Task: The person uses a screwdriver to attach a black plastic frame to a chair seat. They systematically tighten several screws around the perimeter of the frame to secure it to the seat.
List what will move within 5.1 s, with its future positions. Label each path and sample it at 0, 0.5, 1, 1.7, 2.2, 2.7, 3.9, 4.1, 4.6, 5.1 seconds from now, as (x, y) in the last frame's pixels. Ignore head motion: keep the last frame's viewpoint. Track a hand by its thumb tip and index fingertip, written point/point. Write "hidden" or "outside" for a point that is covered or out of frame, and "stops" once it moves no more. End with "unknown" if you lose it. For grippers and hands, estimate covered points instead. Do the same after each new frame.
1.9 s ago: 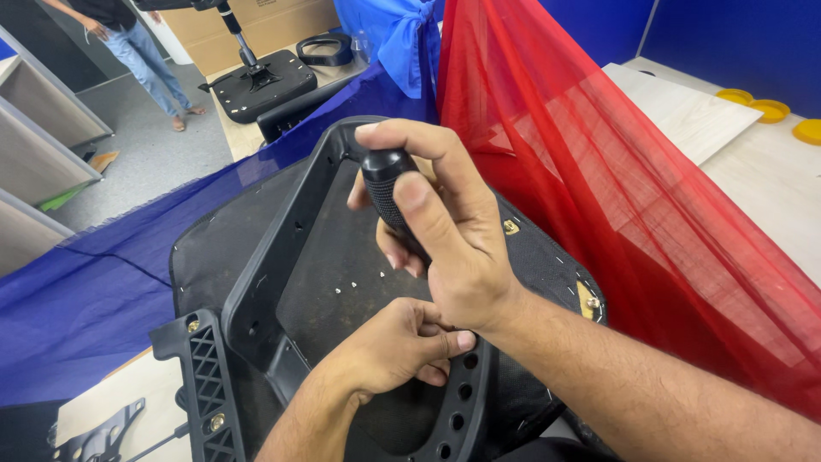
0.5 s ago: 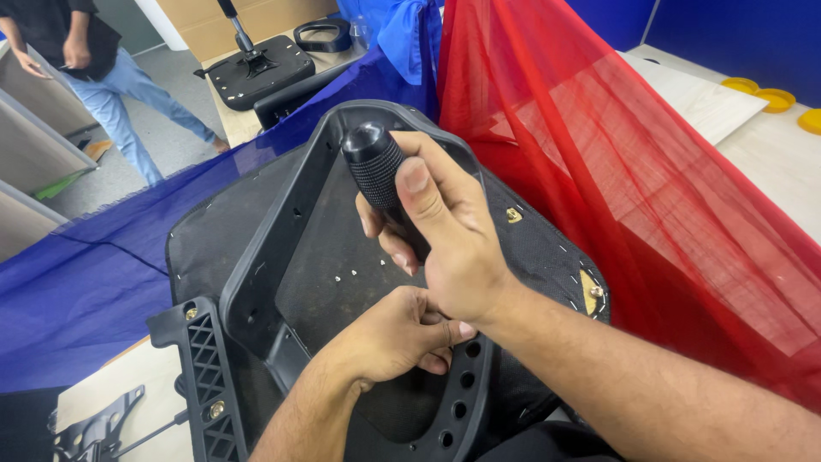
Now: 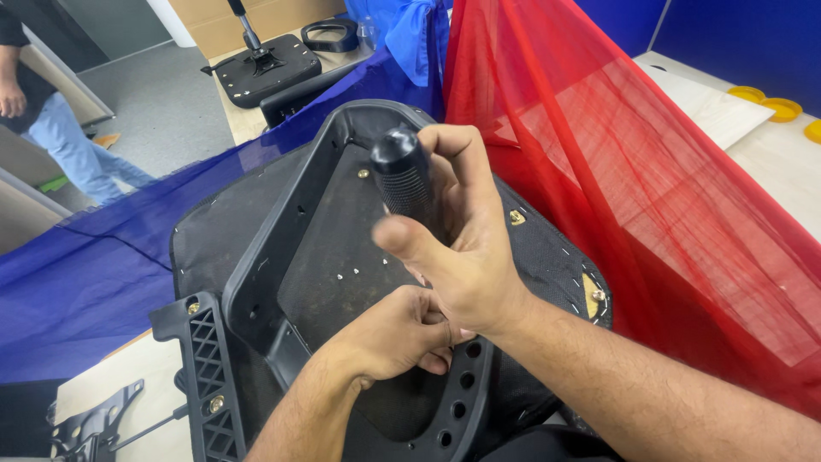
black-handled screwdriver: (414, 208) (407, 202) (406, 189) (419, 195) (422, 201) (406, 202) (454, 173) (472, 165) (501, 187) (480, 182)
small silver screw: hidden hidden hidden hidden hidden hidden (449, 311) (449, 305) (438, 304) (378, 229)
left hand: (473, 329)/(468, 341) (476, 326)/(468, 338) (470, 327)/(468, 335) (473, 326)/(474, 332) (471, 325)/(473, 334) (470, 327)/(470, 335) (450, 320)/(441, 298) (452, 321)/(452, 302) (451, 307)/(446, 303) (372, 234)/(370, 225)
right hand: (412, 190)/(376, 183) (422, 177)/(387, 167) (401, 196)/(374, 175) (434, 188)/(400, 176) (428, 202)/(400, 200) (430, 201)/(394, 211) (474, 168)/(444, 161) (495, 159)/(468, 145) (527, 160)/(505, 159) (494, 162)/(480, 148)

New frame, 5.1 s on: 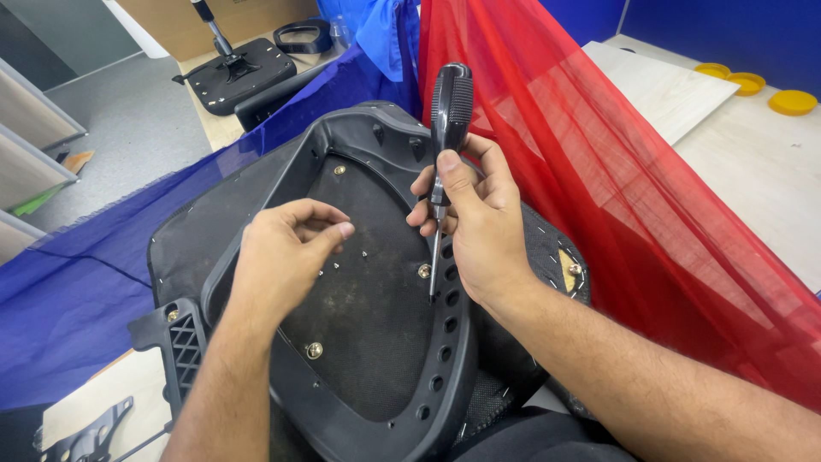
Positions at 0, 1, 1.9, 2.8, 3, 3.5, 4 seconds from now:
black-handled screwdriver: (444, 173) (445, 182) (490, 155) (443, 150) (436, 153) (416, 157) (411, 168)
black plastic armrest frame: (267, 212) (267, 212) (307, 187) (310, 190) (307, 192) (314, 190) (316, 189)
small silver screw: (349, 226) (343, 256) stops
left hand: (346, 232)/(344, 224) (339, 236)/(338, 231) (363, 406)/(382, 313) (455, 325)/(411, 274) (469, 306)/(421, 286) (477, 307)/(423, 267) (473, 306)/(424, 266)
right hand: (453, 152)/(442, 140) (453, 156)/(441, 147) (506, 139)/(491, 127) (425, 165)/(462, 94) (417, 170)/(452, 98) (407, 181)/(413, 113) (402, 195)/(411, 146)

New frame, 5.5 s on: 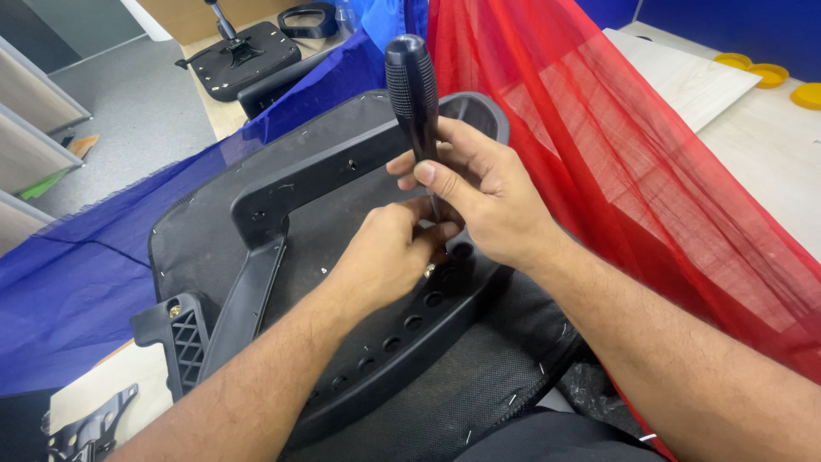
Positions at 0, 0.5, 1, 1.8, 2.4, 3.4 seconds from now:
black-handled screwdriver: (423, 144) (414, 146) (427, 159) (406, 158) (417, 148) (407, 151)
left hand: (451, 232)/(449, 237) (449, 229)/(451, 232) (443, 236)/(441, 232) (436, 229)/(424, 195) (447, 216)/(447, 203) (472, 261)/(439, 249)
right hand: (418, 173)/(402, 142) (412, 178)/(396, 143) (399, 181)/(385, 151) (383, 177)/(383, 161) (386, 172)/(389, 162) (390, 174)/(386, 155)

